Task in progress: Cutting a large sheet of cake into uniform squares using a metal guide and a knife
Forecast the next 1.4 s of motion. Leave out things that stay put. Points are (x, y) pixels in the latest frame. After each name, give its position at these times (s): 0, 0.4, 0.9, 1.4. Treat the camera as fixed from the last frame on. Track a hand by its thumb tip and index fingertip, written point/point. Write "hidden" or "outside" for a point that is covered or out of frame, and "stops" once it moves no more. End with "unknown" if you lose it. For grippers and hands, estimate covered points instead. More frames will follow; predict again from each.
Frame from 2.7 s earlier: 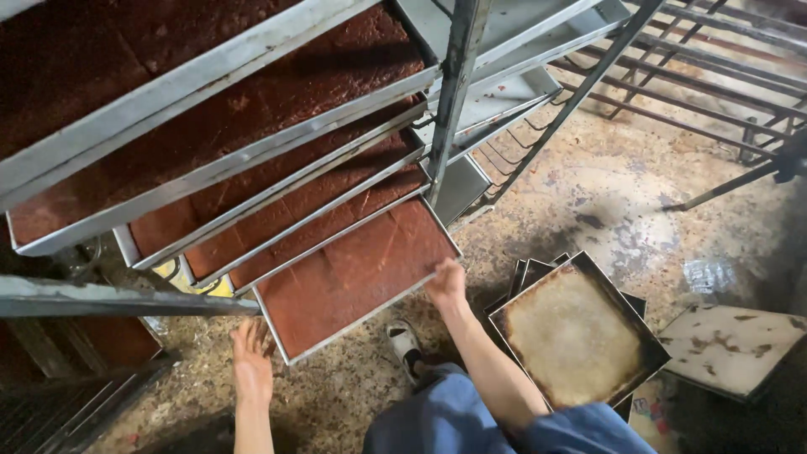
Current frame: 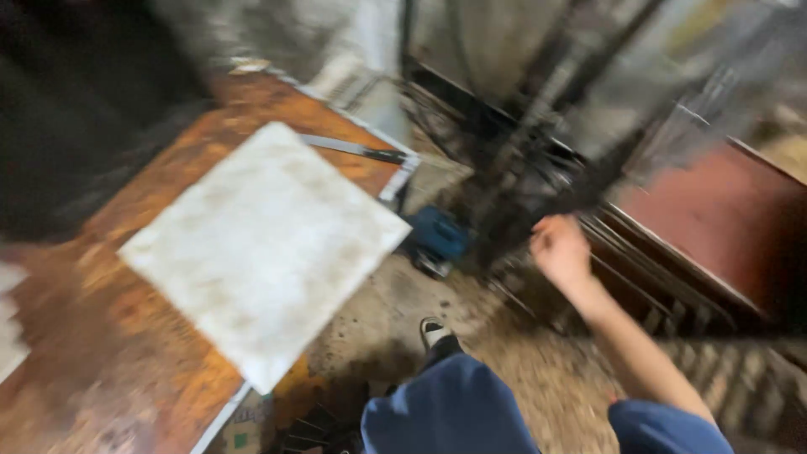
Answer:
metal tray of red-brown cake: (719, 227) (722, 223) (691, 291) (636, 368)
left hand: (334, 432)/(330, 428) (373, 361)/(368, 356) (431, 374)/(432, 366) (472, 384)/(481, 385)
right hand: (540, 244)/(539, 232) (683, 287)/(701, 268) (637, 365)/(627, 333) (743, 399)/(757, 377)

